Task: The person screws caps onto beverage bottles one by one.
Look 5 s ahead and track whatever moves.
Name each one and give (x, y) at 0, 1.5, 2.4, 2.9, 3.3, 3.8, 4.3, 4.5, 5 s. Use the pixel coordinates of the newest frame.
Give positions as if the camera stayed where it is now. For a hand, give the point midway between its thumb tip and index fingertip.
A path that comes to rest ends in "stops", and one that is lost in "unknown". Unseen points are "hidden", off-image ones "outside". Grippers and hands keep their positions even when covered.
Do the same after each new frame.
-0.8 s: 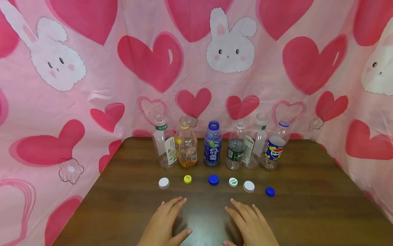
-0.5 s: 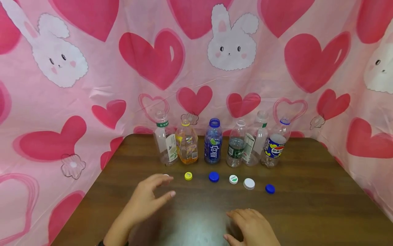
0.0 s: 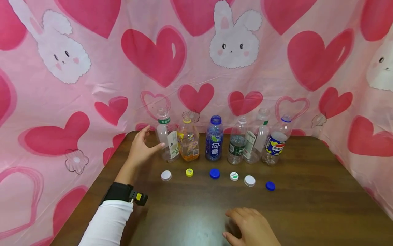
clear tea bottle with green neck band: (168, 137) (157, 136) (199, 207) (203, 213) (208, 215) (204, 214) (204, 212) (203, 211) (207, 207)
plain white bottle cap: (166, 175) (166, 175) (166, 175) (166, 175) (166, 175) (165, 177) (165, 179) (176, 184) (226, 155)
left hand: (153, 135) (151, 132) (196, 204) (199, 213) (203, 217) (200, 217) (200, 217) (200, 214) (203, 204)
right hand: (221, 229) (219, 232) (227, 222) (189, 184) (159, 175) (156, 182) (158, 183) (167, 185) (223, 161)

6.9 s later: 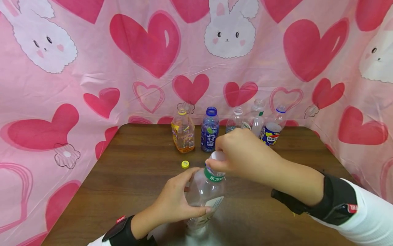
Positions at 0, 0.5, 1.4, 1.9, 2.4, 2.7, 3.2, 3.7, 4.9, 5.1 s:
clear tea bottle with green neck band: (205, 198) (207, 199) (206, 199) (206, 195) (203, 189) (203, 187) (183, 168) (150, 138) (152, 130) (152, 130)
plain white bottle cap: (218, 159) (220, 162) (218, 162) (216, 159) (215, 152) (214, 153) (180, 131) (140, 107) (144, 104) (144, 103)
left hand: (206, 191) (207, 195) (207, 192) (204, 186) (201, 183) (201, 182) (177, 163) (142, 133) (145, 127) (145, 127)
right hand: (212, 162) (210, 161) (213, 168) (209, 161) (208, 157) (205, 156) (216, 178) (211, 222) (209, 234) (208, 234)

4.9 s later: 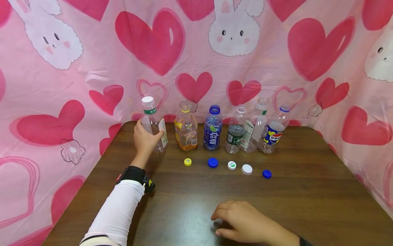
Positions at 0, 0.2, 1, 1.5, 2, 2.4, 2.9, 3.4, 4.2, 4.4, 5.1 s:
yellow-label iced tea bottle: (186, 129) (186, 129) (186, 129) (189, 131) (190, 132) (192, 135) (207, 193) (210, 216) (211, 210) (210, 209) (210, 208)
left hand: (148, 124) (149, 125) (180, 123) (183, 122) (182, 122) (182, 127) (191, 178) (202, 211) (202, 209) stops
right hand: (211, 230) (211, 231) (210, 232) (208, 234) (209, 235) (213, 232) (220, 222) (220, 205) (181, 165) stops

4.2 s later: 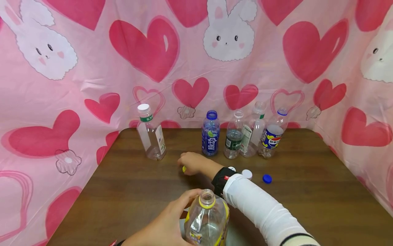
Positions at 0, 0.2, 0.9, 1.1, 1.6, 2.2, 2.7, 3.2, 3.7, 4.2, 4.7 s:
yellow-label iced tea bottle: (207, 223) (206, 221) (206, 220) (206, 218) (205, 214) (208, 216) (210, 217) (209, 214) (209, 206) stops
yellow bottle cap: (185, 169) (184, 169) (185, 168) (185, 168) (208, 159) (215, 186) (217, 187) (217, 184) (219, 175) (220, 179) (221, 178)
left hand: (201, 218) (200, 217) (200, 217) (200, 215) (202, 209) (205, 210) (207, 212) (208, 206) (209, 199) stops
right hand: (180, 172) (180, 172) (182, 171) (182, 170) (202, 163) (213, 192) (213, 194) (213, 189) (210, 175) (218, 182) (212, 179)

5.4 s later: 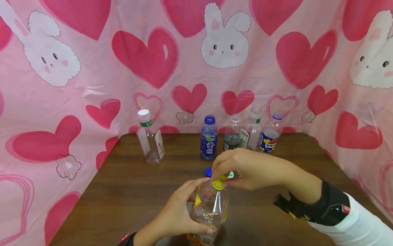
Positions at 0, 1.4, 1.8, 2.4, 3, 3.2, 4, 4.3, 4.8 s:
yellow-label iced tea bottle: (209, 212) (207, 217) (206, 203) (204, 196) (208, 211) (206, 206) (200, 183) (201, 183) (184, 154)
yellow bottle cap: (219, 182) (217, 184) (215, 173) (215, 169) (216, 178) (216, 174) (212, 162) (211, 158) (183, 127)
left hand: (210, 204) (205, 209) (208, 197) (208, 192) (207, 203) (209, 199) (203, 182) (203, 180) (181, 146)
right hand: (216, 185) (215, 186) (210, 174) (209, 171) (214, 180) (212, 178) (206, 164) (204, 159) (205, 177)

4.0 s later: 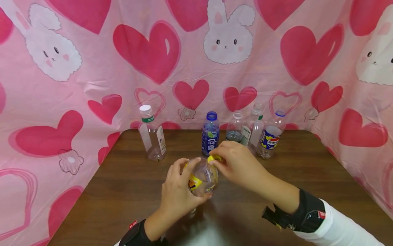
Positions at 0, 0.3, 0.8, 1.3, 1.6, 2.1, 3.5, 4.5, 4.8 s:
yellow-label iced tea bottle: (202, 180) (202, 180) (185, 150) (187, 138) (186, 138) stops
yellow bottle cap: (214, 159) (213, 155) (185, 123) (185, 114) (184, 115) stops
left hand: (204, 179) (205, 177) (183, 143) (183, 131) (182, 131) (181, 131) (207, 129) (210, 126) (210, 126)
right hand: (208, 161) (206, 156) (207, 174) (204, 202) (205, 209) (206, 213) (209, 217) (208, 219) (208, 220)

